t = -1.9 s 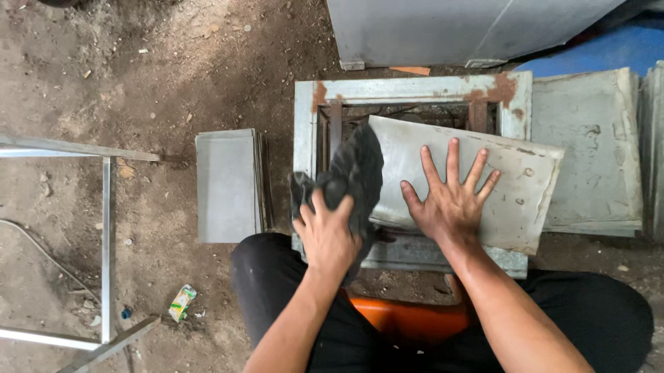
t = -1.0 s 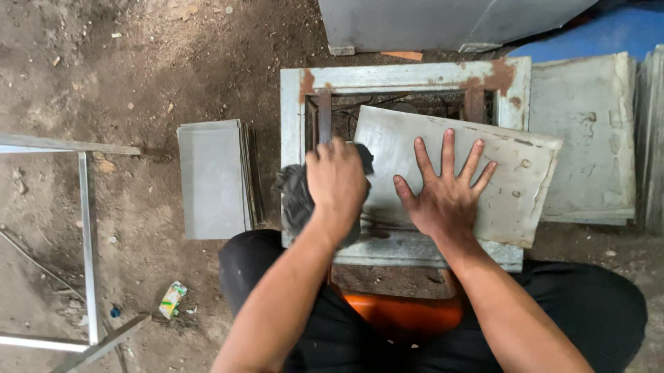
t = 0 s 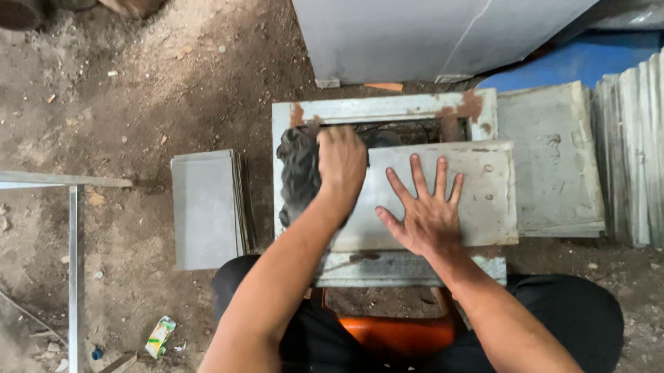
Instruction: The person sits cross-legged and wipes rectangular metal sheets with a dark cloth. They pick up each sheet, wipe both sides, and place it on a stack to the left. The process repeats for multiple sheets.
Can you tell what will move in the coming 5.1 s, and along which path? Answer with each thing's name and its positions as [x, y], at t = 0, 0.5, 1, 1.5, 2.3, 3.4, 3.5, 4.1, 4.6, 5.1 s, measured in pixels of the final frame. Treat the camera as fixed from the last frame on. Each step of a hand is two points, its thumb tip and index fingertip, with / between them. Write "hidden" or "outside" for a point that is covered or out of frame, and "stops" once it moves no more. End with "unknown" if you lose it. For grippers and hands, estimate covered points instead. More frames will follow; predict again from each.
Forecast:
dark cloth: [309, 171] [313, 166] [351, 199] [414, 254] [404, 113] [342, 280] [317, 261] [376, 205] [373, 234] [370, 158]
rectangular metal sheet: [423, 195] [420, 195] [446, 232] [436, 221] [440, 209] [441, 213] [444, 212] [451, 228] [450, 227] [456, 226]
left hand: [351, 148]/[345, 141] [344, 131]/[341, 130] [340, 139]/[343, 133] [411, 292]/[426, 249] [409, 149]/[408, 106] [341, 313]/[332, 260] [318, 293]/[305, 242] [401, 242]/[408, 204] [403, 278]/[413, 247] [400, 167]/[392, 135]
right hand: [378, 210]/[390, 170] [377, 210]/[389, 167] [465, 213]/[505, 186] [435, 206]/[449, 173] [441, 196]/[454, 165] [422, 206]/[412, 163] [426, 186]/[443, 147] [439, 201]/[459, 177] [440, 200]/[457, 173] [491, 225]/[538, 236]

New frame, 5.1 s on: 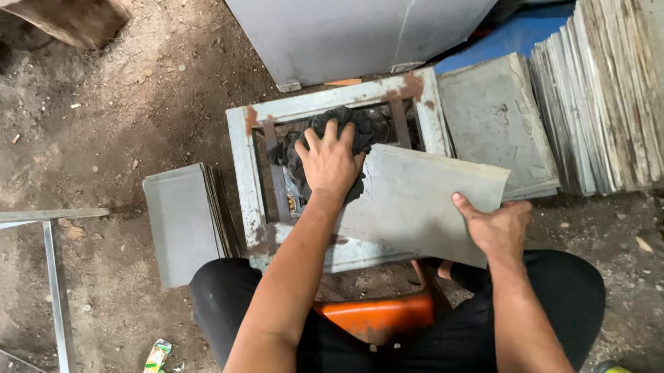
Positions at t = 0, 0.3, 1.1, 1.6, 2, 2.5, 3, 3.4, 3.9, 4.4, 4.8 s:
dark cloth: [330, 150] [393, 227] [324, 192] [321, 163] [362, 178] [295, 176] [325, 176] [318, 205] [317, 220] [329, 221] [274, 224]
rectangular metal sheet: [423, 204] [412, 203] [402, 192] [407, 191] [402, 189] [443, 188] [443, 189] [443, 189] [442, 188] [441, 188] [412, 188]
left hand: [359, 155]/[347, 125] [415, 247]/[422, 225] [348, 196]/[332, 176] [347, 154]/[321, 137] [385, 186]/[372, 161] [307, 186]/[290, 165] [350, 186]/[351, 174] [347, 227]/[351, 215] [351, 247]/[352, 232] [358, 260]/[363, 244] [277, 248]/[267, 222]
right hand: [453, 197]/[499, 201] [456, 189]/[480, 192] [442, 190]/[461, 193] [443, 190]/[459, 195] [443, 193]/[461, 200] [414, 160]/[446, 119] [375, 167]/[396, 138] [372, 167]/[393, 139] [371, 169]/[393, 141] [373, 165]/[392, 140] [352, 232]/[345, 184]

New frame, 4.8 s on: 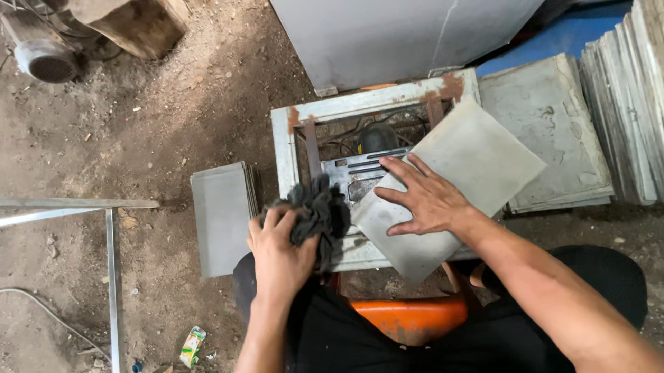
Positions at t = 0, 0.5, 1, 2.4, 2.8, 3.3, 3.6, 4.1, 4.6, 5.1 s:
dark cloth: [311, 218] [346, 236] [376, 165] [424, 111] [293, 254] [225, 229] [254, 222] [361, 200] [340, 208] [325, 205]
rectangular metal sheet: [448, 190] [441, 192] [439, 193] [435, 199] [459, 158] [431, 231] [417, 192] stops
left hand: [313, 240]/[304, 216] [369, 273]/[377, 243] [404, 172]/[407, 158] [469, 106]/[473, 101] [276, 254]/[270, 236] [191, 215]/[189, 203] [232, 203]/[232, 192] [403, 211]/[382, 178] [363, 211]/[336, 187] [338, 199]/[311, 178]
right hand: [385, 231]/[380, 184] [419, 182]/[442, 139] [427, 175]/[435, 144] [465, 166]/[499, 143] [504, 100]/[515, 83] [395, 292]/[373, 278] [363, 235]/[346, 211] [465, 185]/[481, 179] [466, 184]/[479, 179] [463, 182]/[476, 176]

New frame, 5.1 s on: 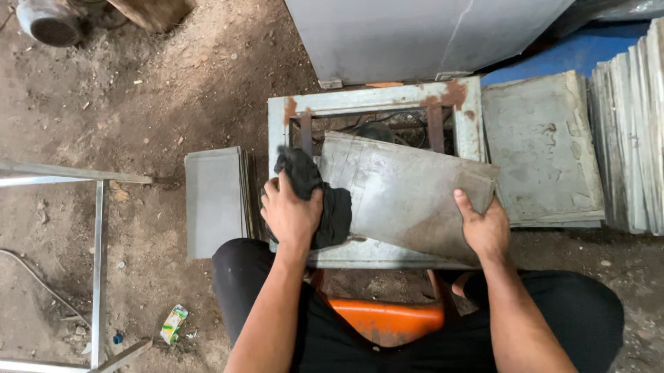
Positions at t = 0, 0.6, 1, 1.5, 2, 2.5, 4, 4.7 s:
dark cloth: [314, 200] [333, 164] [416, 169] [470, 164] [393, 144] [299, 148] [241, 233] [380, 209]
rectangular metal sheet: [407, 197] [404, 201] [396, 197] [396, 198] [398, 203] [404, 198] [399, 182] [425, 214]
left hand: [328, 195]/[303, 172] [346, 160]/[317, 135] [428, 178]/[417, 138] [486, 191]/[481, 144] [418, 157]/[402, 121] [299, 153]/[278, 124] [252, 238]/[239, 211] [434, 227]/[428, 190]
right hand: [456, 191]/[470, 186] [468, 189]/[476, 189] [475, 193]/[477, 192] [473, 191]/[481, 189] [479, 191]/[478, 192] [481, 185]/[493, 190] [365, 297]/[346, 262] [455, 228]/[470, 192]

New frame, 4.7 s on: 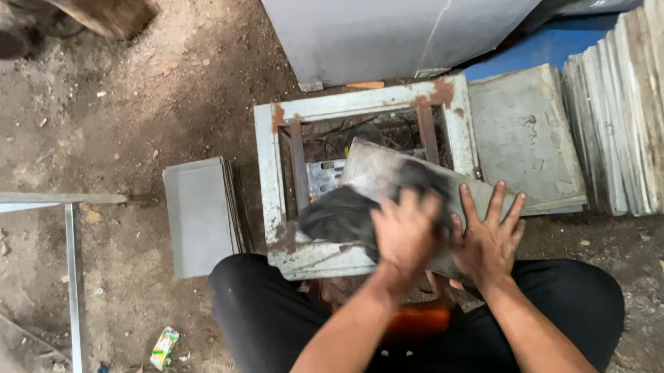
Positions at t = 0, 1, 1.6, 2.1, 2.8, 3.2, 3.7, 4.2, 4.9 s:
dark cloth: [379, 212] [342, 169] [358, 155] [334, 166] [320, 216] [327, 218] [336, 221] stops
rectangular metal sheet: [420, 212] [419, 210] [417, 213] [417, 204] [506, 164] [361, 190] [191, 230] [202, 221] [206, 212]
left hand: [431, 226]/[423, 189] [386, 159]/[367, 134] [397, 170]/[378, 139] [356, 178]/[330, 154] [356, 210]/[323, 189] [230, 207]/[254, 189] [170, 276]/[168, 277] [185, 259]/[181, 272] [210, 244]/[221, 250]
right hand: [450, 224]/[462, 187] [455, 214]/[461, 187] [456, 212]/[465, 185] [457, 211]/[465, 182] [572, 142]/[582, 134] [459, 239]/[423, 234] [276, 186]/[272, 179] [334, 165]/[331, 155] [357, 142]/[360, 135]

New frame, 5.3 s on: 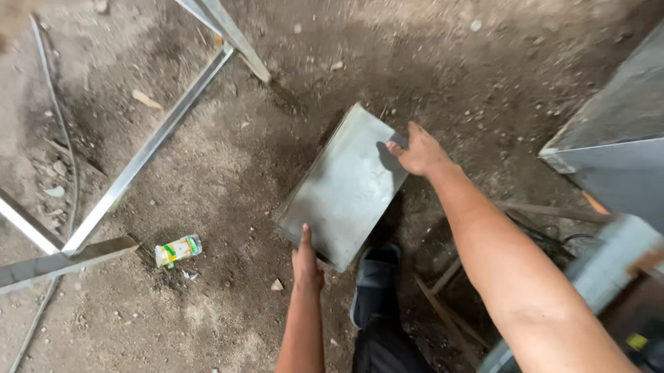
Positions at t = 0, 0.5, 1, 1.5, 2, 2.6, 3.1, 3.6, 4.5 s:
dark cloth: outside outside outside outside outside outside outside outside [601, 372]
left hand: [306, 215]/[306, 234] [307, 220]/[309, 233] [307, 212]/[312, 226] [239, 262]/[248, 244] outside/[539, 365] outside/[561, 357] outside/[534, 338] outside/[568, 364] [580, 344]/[625, 306]
right hand: [371, 134]/[401, 103] [378, 150]/[393, 134] [366, 148]/[398, 138] outside outside outside outside outside outside

